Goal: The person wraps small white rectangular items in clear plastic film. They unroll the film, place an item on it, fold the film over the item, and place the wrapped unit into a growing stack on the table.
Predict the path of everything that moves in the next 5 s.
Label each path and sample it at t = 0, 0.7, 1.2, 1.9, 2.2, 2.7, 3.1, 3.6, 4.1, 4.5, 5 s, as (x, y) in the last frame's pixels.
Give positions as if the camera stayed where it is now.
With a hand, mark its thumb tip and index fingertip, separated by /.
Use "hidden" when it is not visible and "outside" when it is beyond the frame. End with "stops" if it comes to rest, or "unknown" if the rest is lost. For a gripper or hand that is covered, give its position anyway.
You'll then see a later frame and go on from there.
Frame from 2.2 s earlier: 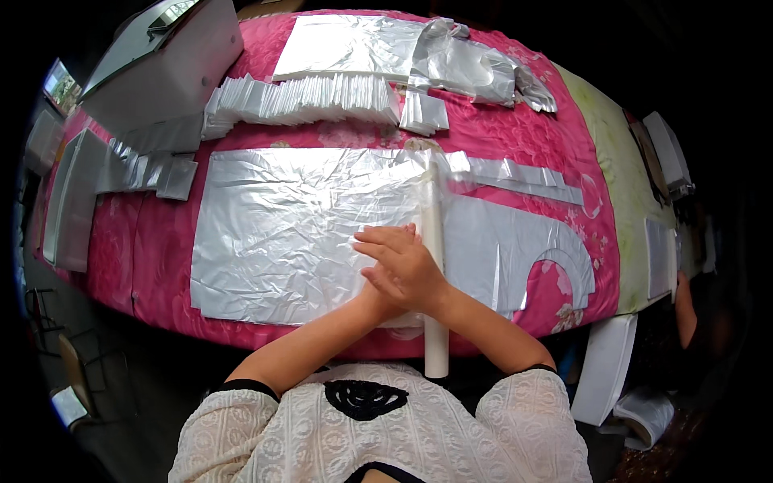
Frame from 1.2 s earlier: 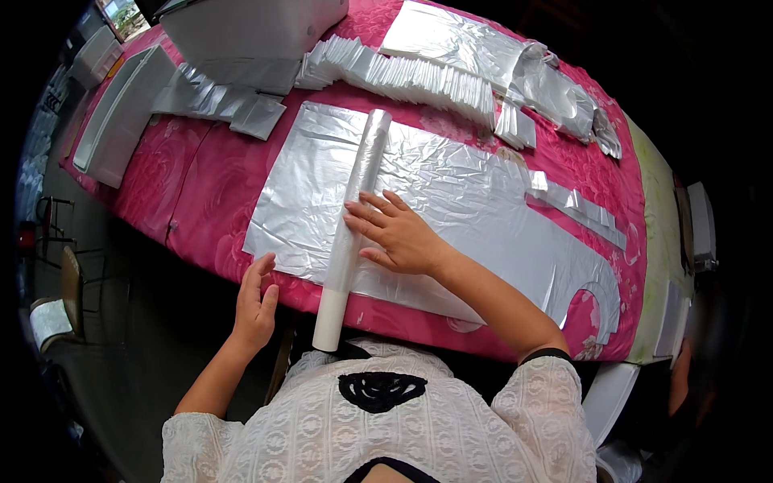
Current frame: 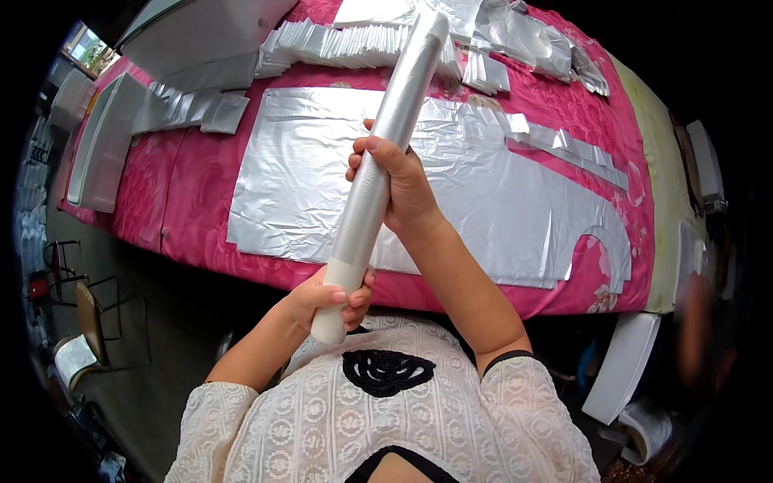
white roller tube: (377, 175) (369, 227) (360, 258) (332, 307) (400, 267) (408, 220) (425, 225) (439, 238) (434, 129) stops
thin clear plastic sheet: (389, 142) (389, 192) (385, 221) (485, 189) (443, 197) (441, 187) (429, 197) (423, 201) (420, 212) (421, 226) (422, 210)
left hand: (338, 296)/(369, 279) (347, 254)/(361, 276) (337, 307)/(352, 310) (288, 349)/(303, 341) (335, 293)/(341, 260) (421, 309)/(431, 254) (427, 325)/(431, 268) (410, 309)/(434, 272) (404, 308)/(431, 286) (393, 309)/(421, 286) (404, 239)/(406, 206)
right hand: (369, 140)/(366, 125) (375, 178)/(384, 171) (437, 151)/(438, 163) (544, 141)/(545, 144) (495, 132)/(495, 134) (470, 124)/(475, 120) (449, 247)/(448, 214) (465, 251)/(460, 222) (452, 150)/(445, 123) (436, 269)/(419, 248) (439, 233)/(436, 231)

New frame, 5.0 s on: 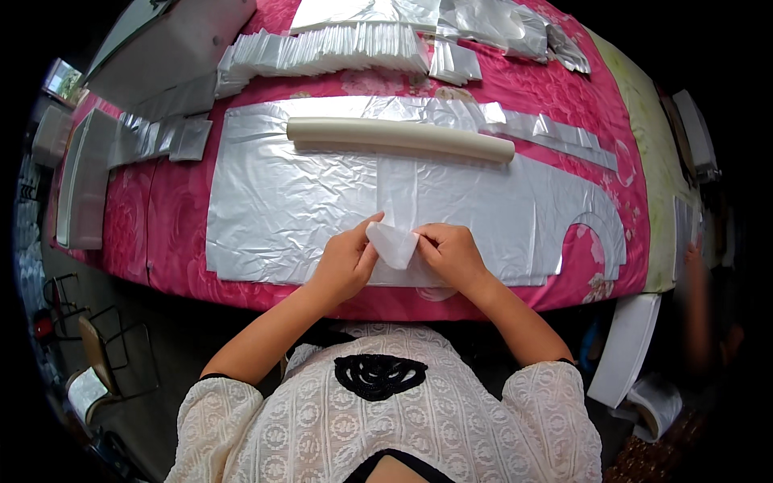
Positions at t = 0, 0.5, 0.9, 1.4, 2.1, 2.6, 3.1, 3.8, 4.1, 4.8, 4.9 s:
thin clear plastic sheet: (396, 217) (398, 207) (396, 211) (400, 252) (392, 224) (400, 223) (400, 221) (393, 220) (395, 211) (362, 208) (424, 96)
left hand: (380, 250)/(379, 215) (409, 274)/(398, 221) (388, 255)/(391, 229) (385, 290)/(394, 267) (378, 229)/(356, 191) (416, 257)/(396, 199) (421, 268)/(397, 201) (364, 300)/(361, 258) (335, 314)/(340, 309) (308, 304)/(304, 278) (310, 304)/(305, 276)
right hand: (415, 240)/(413, 237) (411, 229)/(420, 214) (418, 227)/(406, 197) (419, 255)/(404, 245) (409, 228)/(415, 234) (407, 226)/(419, 240) (416, 244)/(431, 238) (418, 243)/(428, 237) (364, 232)/(366, 192) (387, 198)/(390, 192) (438, 111)/(440, 111)

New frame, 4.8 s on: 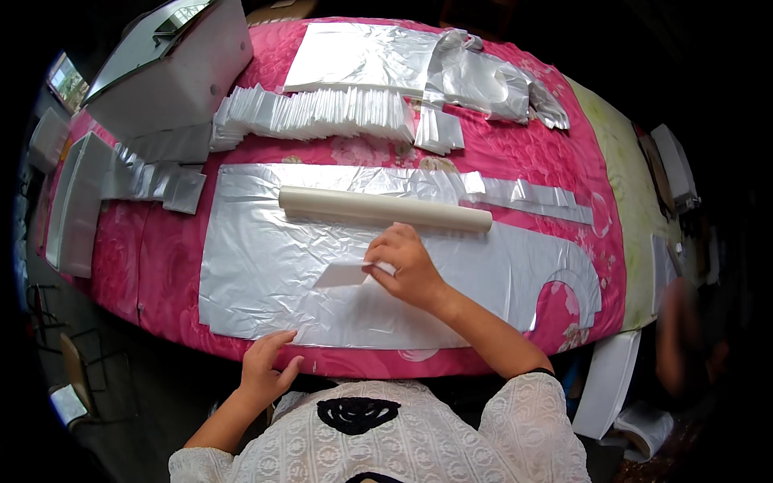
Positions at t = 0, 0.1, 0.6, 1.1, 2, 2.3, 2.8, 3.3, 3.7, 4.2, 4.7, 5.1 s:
thin clear plastic sheet: (348, 274) (410, 165) (442, 129) hidden hidden hidden hidden hidden hidden hidden hidden hidden
small stack of folded plastic packets: (438, 130) (438, 130) (436, 133) (439, 122) (382, 306) (375, 276) (386, 268) (437, 125) (423, 121) (413, 119) stops
left hand: (297, 360)/(293, 337) (299, 360)/(295, 335) (306, 363)/(302, 337) (311, 349)/(306, 318) (378, 312)/(370, 281) (370, 294)/(367, 281) (382, 289)/(379, 271) (349, 290)/(339, 260) (345, 298)/(344, 270) stops
right hand: (372, 266)/(374, 261) (422, 182)/(423, 180) (431, 137)/(453, 143) (426, 140)/(429, 128) (381, 309)/(376, 278) (387, 297)/(393, 267) (398, 276)/(391, 267) (445, 134)/(444, 136) (428, 132)/(436, 129) (403, 144)/(436, 115) (397, 140)/(435, 109) (403, 142)/(429, 112)

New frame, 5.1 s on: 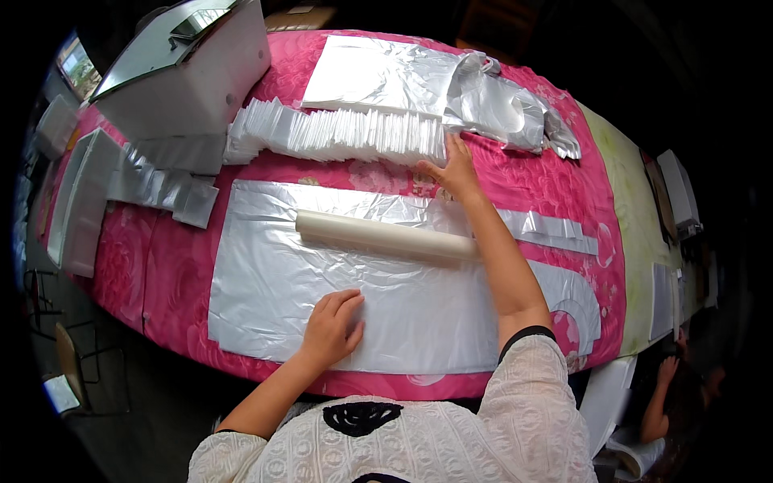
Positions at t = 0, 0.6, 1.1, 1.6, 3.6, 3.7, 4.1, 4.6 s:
white roller tube: (400, 237) (416, 300) (507, 309) (524, 323) (380, 335) (380, 335) (380, 335) (411, 301)
thin clear plastic sheet: (389, 277) (389, 277) (389, 277) (389, 277) (410, 285) (411, 286) (407, 290) (385, 290)
left hand: (359, 323)/(360, 299) (410, 339)/(407, 294) (446, 274)/(449, 236) (331, 283)/(328, 239) (283, 259)/(284, 252) (284, 259)/(284, 253) (265, 268)/(263, 263) (254, 279)/(251, 277)
right hand: (419, 168)/(446, 138) (427, 359)/(448, 325) (494, 376)/(506, 338) (512, 376)/(522, 344) (529, 226)/(534, 216) (539, 224)/(543, 215) (457, 297)/(468, 263) (427, 356)/(440, 310)

